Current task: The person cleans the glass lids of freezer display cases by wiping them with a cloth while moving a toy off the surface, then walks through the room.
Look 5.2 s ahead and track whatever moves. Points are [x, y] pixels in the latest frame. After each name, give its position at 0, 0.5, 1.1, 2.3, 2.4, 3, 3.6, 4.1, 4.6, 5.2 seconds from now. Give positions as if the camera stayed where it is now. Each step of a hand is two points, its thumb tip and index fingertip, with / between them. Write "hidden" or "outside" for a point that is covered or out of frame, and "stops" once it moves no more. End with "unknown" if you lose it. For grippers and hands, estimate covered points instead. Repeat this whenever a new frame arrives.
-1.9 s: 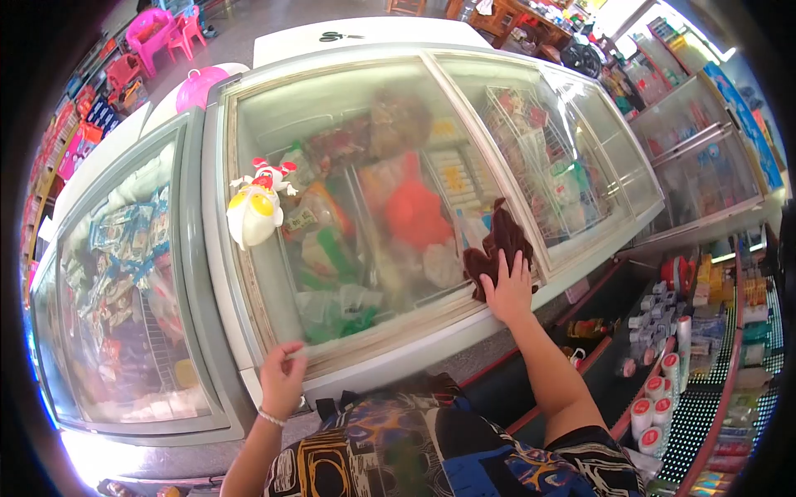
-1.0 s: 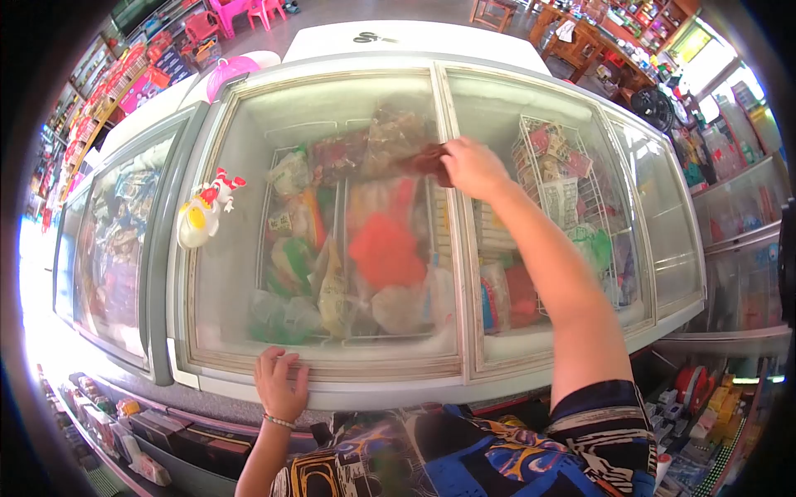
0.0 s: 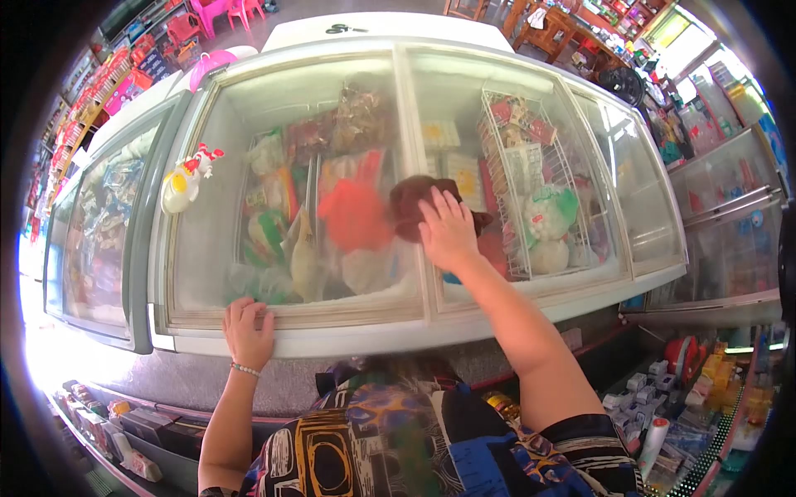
dark brown cloth: [425, 206] [426, 179] [403, 56] [553, 75] [556, 78] [595, 158] [620, 258] [494, 285] [491, 276] [528, 227]
left hand: [270, 317]/[262, 308] [438, 301]/[418, 270] [433, 284]/[417, 268] [435, 292]/[408, 279] [435, 290]/[409, 278] [430, 298]/[415, 279] [430, 302]/[418, 278] [434, 302]/[417, 273] [435, 306]/[416, 277] [441, 305]/[425, 277]
right hand: [424, 234]/[425, 210] [430, 197]/[426, 177] [397, 58]/[399, 52] [551, 76]/[560, 77] [555, 81]/[563, 82] [591, 166]/[600, 157] [609, 270]/[620, 266] [484, 320]/[489, 307] [515, 242]/[508, 238] [523, 243]/[526, 222]

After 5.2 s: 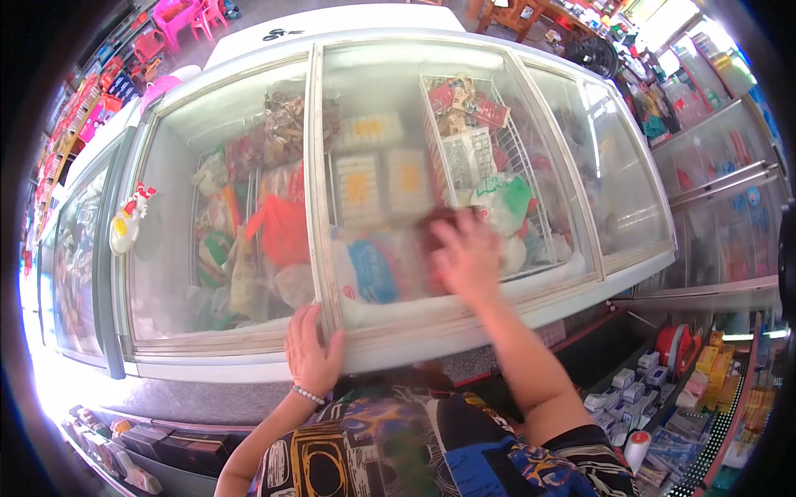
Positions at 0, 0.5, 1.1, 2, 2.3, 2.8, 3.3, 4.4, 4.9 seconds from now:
dark brown cloth: [445, 236] [514, 141] [509, 152] [347, 327] [315, 189] [321, 59] [449, 40] [382, 249] [556, 168]
left hand: [337, 336]/[315, 307] [329, 330]/[311, 305] [322, 321]/[315, 313] [306, 325]/[279, 312] [313, 325]/[282, 309] [321, 321]/[296, 304] [322, 322]/[301, 307] stops
right hand: [440, 256]/[441, 230] [501, 147]/[515, 133] [510, 176]/[507, 153] [367, 361]/[340, 342] [320, 212]/[310, 194] [316, 67]/[316, 57] [445, 46]/[451, 37] [408, 266]/[384, 245] [540, 170]/[550, 155]

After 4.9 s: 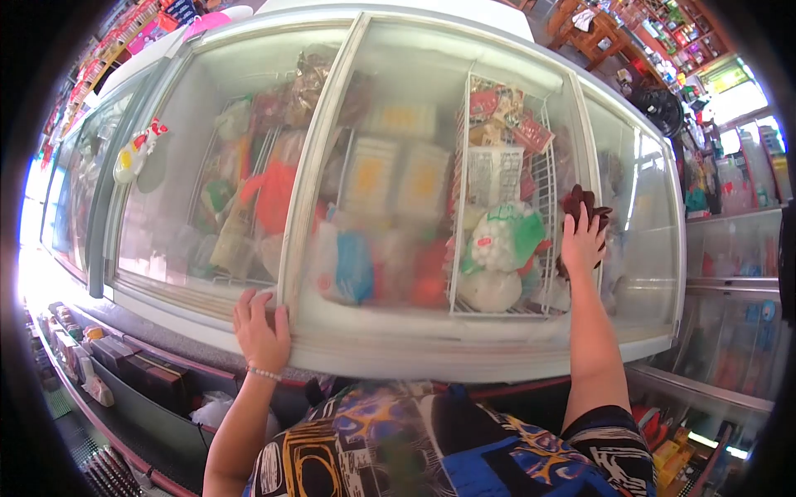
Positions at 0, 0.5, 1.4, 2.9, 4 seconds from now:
dark brown cloth: [582, 220] [325, 330] [617, 289] [602, 125] [662, 148]
left hand: [278, 309]/[267, 296] [271, 308]/[263, 291] [415, 310]/[404, 291] [603, 329]/[597, 305] [597, 329]/[589, 306]
right hand: [564, 216]/[580, 203] [331, 364]/[319, 349] [605, 309]/[608, 288] [597, 127]/[593, 115] [660, 145]/[663, 144]

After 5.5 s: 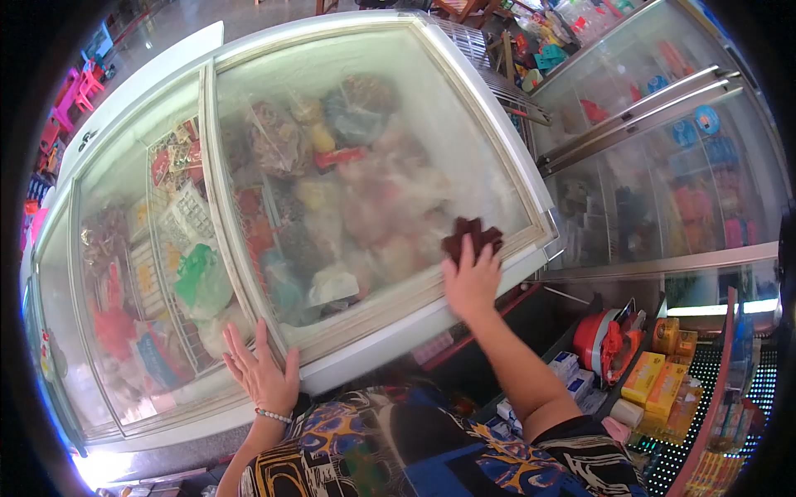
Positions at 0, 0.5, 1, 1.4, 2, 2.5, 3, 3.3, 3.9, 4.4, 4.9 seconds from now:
dark brown cloth: [471, 244] [417, 269] [369, 192] [466, 159] [368, 279] [381, 84] [304, 339] [372, 299] [530, 230] [315, 325] [117, 399]
left hand: [290, 353]/[258, 322] [285, 352]/[259, 323] [285, 350]/[259, 322] [284, 351]/[260, 322] [283, 349]/[260, 321] [281, 349]/[256, 322] [270, 350]/[238, 324] [270, 348]/[241, 323] [284, 353]/[249, 326] [181, 441]/[171, 428] [146, 481]/[148, 472]
right hand: [448, 263]/[470, 236] [417, 296]/[418, 269] [374, 225]/[374, 195] [462, 185]/[461, 159] [390, 296]/[364, 279] [367, 95]/[379, 81] [327, 357]/[304, 347] [396, 327]/[380, 318] [530, 238]/[531, 228] [406, 306]/[417, 288] [187, 346]/[190, 337]

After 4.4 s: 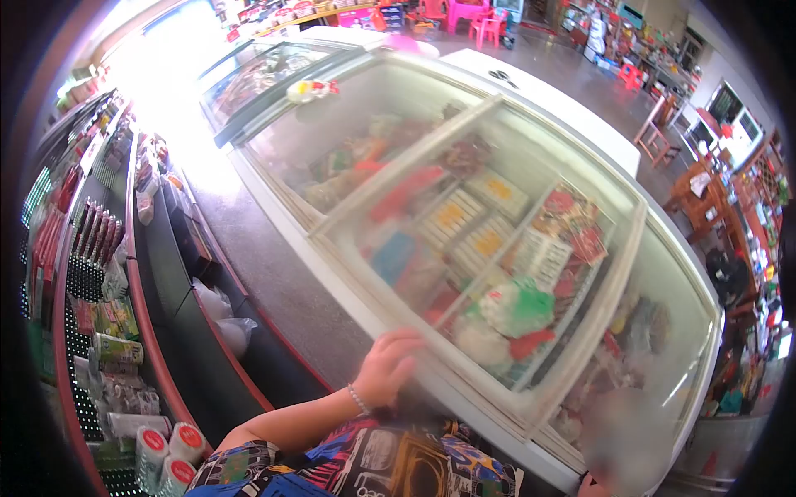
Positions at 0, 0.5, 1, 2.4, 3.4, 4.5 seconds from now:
dark brown cloth: [577, 435] [407, 256] [279, 122] [178, 87] [181, 70] [203, 53]
left hand: [414, 362]/[421, 345] [262, 269]/[273, 269] [201, 217]/[204, 217] [160, 151]/[160, 154] [160, 144]/[161, 148] [185, 90]/[186, 91]
right hand: [591, 471]/[600, 469] [549, 362]/[541, 353] [285, 107]/[279, 114] [181, 81]/[178, 85] [184, 65]/[182, 68] [205, 50]/[205, 50]

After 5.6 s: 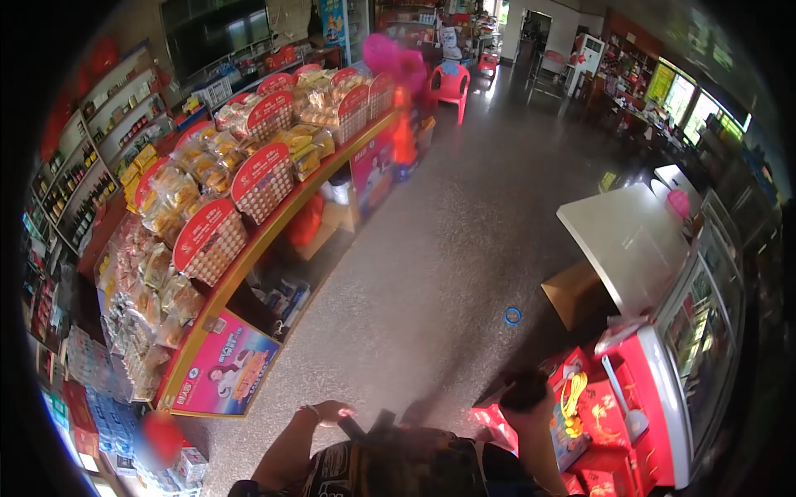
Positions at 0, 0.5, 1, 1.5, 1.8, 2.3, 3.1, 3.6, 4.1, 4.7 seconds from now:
dark brown cloth: [525, 390] [510, 188] [545, 164] [532, 86] [546, 91] [551, 80] [555, 72] [540, 57] [545, 57] [532, 62]
left hand: [348, 415]/[349, 411] [312, 322]/[306, 327] [454, 150]/[454, 153] [415, 152]/[411, 158] [464, 112]/[461, 116] [492, 97]/[490, 100] [526, 71]/[525, 73] [539, 54]/[542, 58] [544, 55]/[546, 58] [531, 60]/[532, 62]
right hand: [539, 378]/[528, 369] [526, 181]/[512, 175] [554, 162]/[546, 158] [538, 86]/[533, 83] [552, 91]/[548, 88] [556, 80]/[553, 78] [558, 72]/[556, 71] [543, 55]/[540, 57] [565, 69]/[562, 71] [566, 77]/[565, 78]

